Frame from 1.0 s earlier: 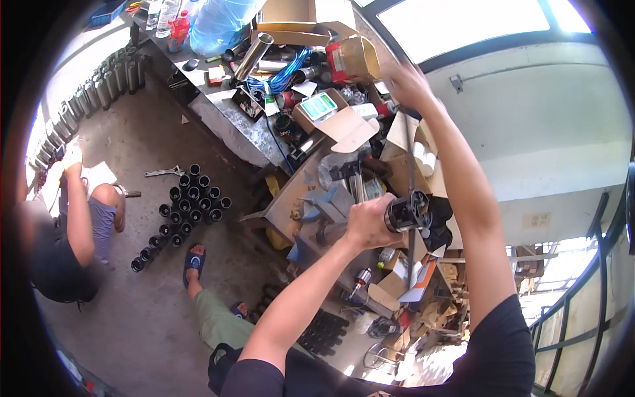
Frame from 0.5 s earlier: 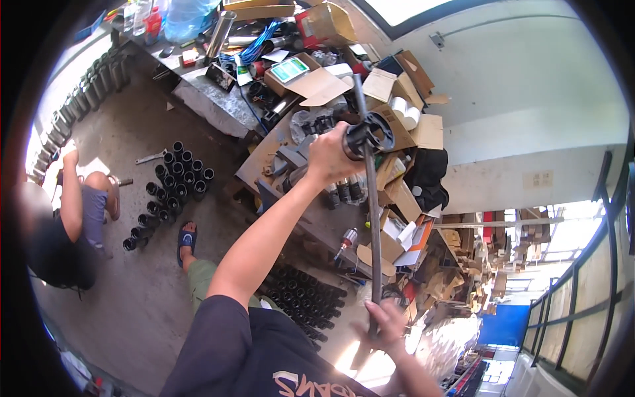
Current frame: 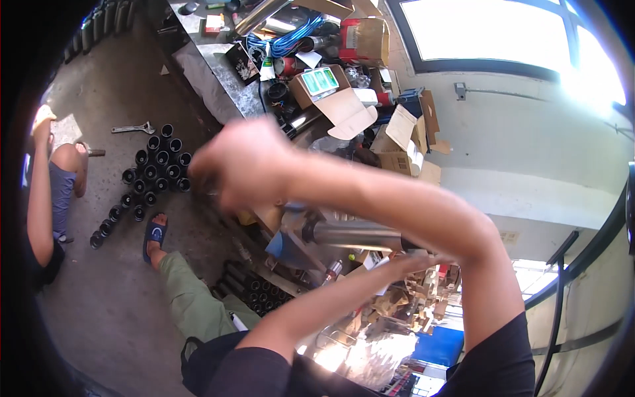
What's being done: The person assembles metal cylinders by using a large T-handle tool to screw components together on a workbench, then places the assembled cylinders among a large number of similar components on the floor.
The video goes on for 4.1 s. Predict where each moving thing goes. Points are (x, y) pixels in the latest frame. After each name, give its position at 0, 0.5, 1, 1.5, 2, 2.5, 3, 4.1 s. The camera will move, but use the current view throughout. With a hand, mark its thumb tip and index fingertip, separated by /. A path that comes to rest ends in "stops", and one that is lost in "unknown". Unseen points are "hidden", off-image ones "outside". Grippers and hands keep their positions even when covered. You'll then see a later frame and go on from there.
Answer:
steel cylinder with black end caps: (362, 236) (362, 236) (362, 236) (362, 236) (362, 236) (334, 220) (383, 333) (365, 293)
long metal rod: (395, 253) (387, 231) (397, 217) (402, 241) (405, 277) (330, 300) (287, 292) (277, 285)
left hand: (443, 254)/(437, 253) (404, 274)/(396, 278) (384, 169)/(389, 157) (389, 170)/(399, 163) (346, 269)/(375, 277) (306, 245)/(339, 201) (387, 323)/(371, 334) (360, 282)/(371, 284)
right hand: (229, 187)/(213, 179) (413, 196)/(408, 192) (422, 243)/(423, 236) (422, 277)/(411, 282) (404, 299)/(385, 303) (322, 347)/(307, 352) (277, 331)/(267, 343) (259, 328)/(252, 337)

